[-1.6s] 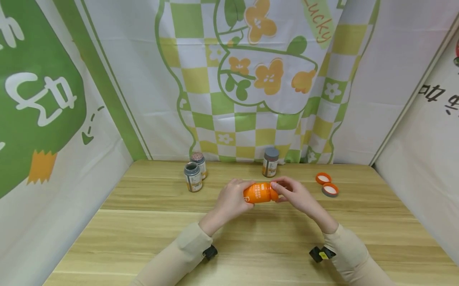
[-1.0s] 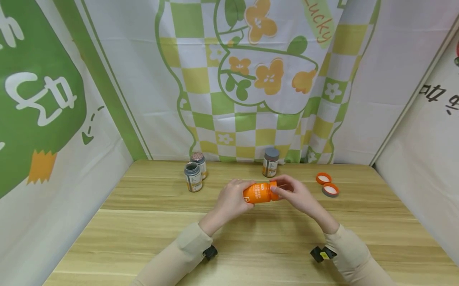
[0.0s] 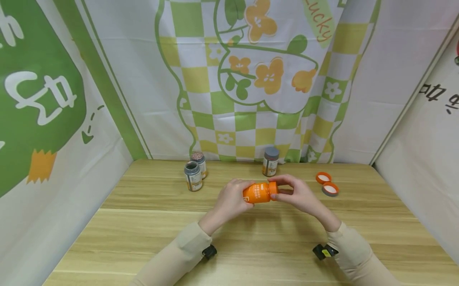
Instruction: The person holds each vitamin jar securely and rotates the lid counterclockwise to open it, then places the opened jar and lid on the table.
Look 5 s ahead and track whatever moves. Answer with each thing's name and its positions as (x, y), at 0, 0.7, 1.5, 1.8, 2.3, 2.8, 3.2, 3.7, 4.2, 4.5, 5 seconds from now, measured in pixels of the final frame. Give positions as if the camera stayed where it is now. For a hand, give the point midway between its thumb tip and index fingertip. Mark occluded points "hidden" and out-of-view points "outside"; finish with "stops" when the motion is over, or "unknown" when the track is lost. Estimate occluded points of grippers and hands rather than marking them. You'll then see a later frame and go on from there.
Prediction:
orange vitamin jar: (256, 193) (256, 193) (254, 191) (254, 190) (253, 188) (250, 186) (247, 185) (244, 183) (241, 182) (239, 181) (237, 181)
left hand: (248, 193) (248, 193) (246, 191) (245, 191) (243, 189) (240, 188) (238, 188) (235, 187) (233, 186) stops

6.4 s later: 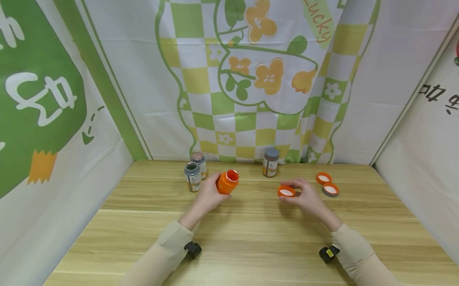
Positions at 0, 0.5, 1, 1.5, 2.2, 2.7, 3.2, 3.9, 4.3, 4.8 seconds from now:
orange vitamin jar: (227, 182) (222, 183) (219, 184) (214, 185) (207, 186) (201, 186) (198, 187) (194, 189) stops
orange jar lid: (286, 191) (289, 193) (294, 195) (301, 196) (308, 197) (313, 197) (321, 199) (329, 200) (332, 200) (336, 201)
left hand: (223, 186) (217, 187) (214, 188) (210, 189) (203, 189) (198, 189) (195, 189) (191, 192) stops
right hand: (274, 189) (276, 191) (280, 193) (287, 193) (294, 193) (300, 194) (306, 196) (313, 197) (317, 198) (320, 199)

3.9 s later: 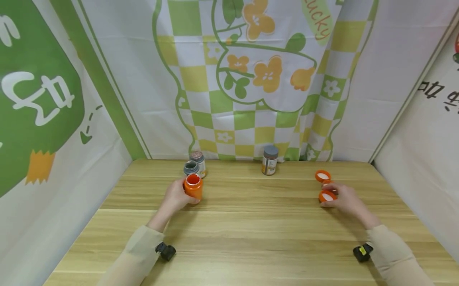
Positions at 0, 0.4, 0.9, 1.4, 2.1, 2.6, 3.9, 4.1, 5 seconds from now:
orange jar lid: (328, 198) (331, 198) (335, 198) stops
right hand: (312, 195) (316, 196) (319, 197) (322, 198) stops

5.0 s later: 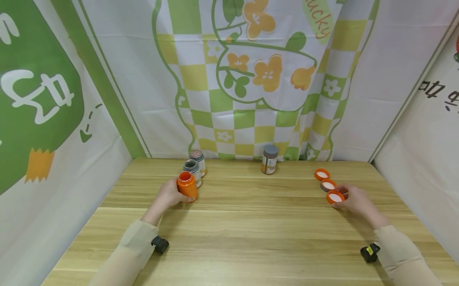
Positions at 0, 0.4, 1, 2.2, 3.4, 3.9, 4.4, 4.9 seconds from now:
left hand: (183, 191) (182, 192) (177, 195) (204, 195) (230, 173) (239, 168) (245, 166) (248, 166)
right hand: (324, 197) (325, 197) (326, 193) (311, 188) (292, 179) (289, 177) (289, 176) (285, 176)

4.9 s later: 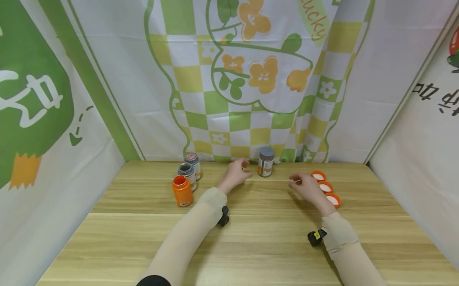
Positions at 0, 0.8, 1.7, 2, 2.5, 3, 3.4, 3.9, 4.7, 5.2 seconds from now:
gray vitamin jar with gray lid: (265, 162) (265, 162) (266, 162) (266, 162) (266, 162) (263, 163) (261, 163) (261, 164) (257, 170) (255, 176)
left hand: (244, 168) (253, 166) (258, 164) (259, 164) (260, 164) (257, 164) (255, 164) (254, 168) (249, 174) (247, 178)
right hand: (281, 179) (279, 180) (280, 180) (280, 180) (280, 180) (280, 180) (280, 178) (275, 177) (270, 171) (266, 169)

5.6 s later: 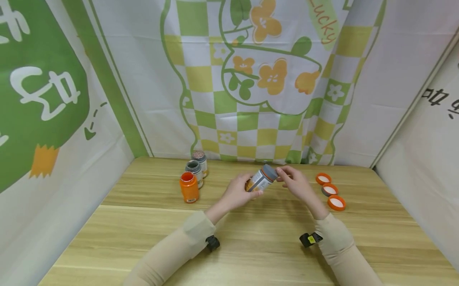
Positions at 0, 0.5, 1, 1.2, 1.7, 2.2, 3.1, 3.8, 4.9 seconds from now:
gray vitamin jar with gray lid: (261, 180) (262, 184) (261, 187) (262, 187) (263, 189) (265, 190) (265, 191) (262, 192) (261, 192)
left hand: (253, 183) (253, 187) (254, 189) (253, 190) (255, 192) (255, 194) (257, 196) (254, 201) (251, 200)
right hand: (268, 169) (262, 169) (259, 171) (258, 173) stops

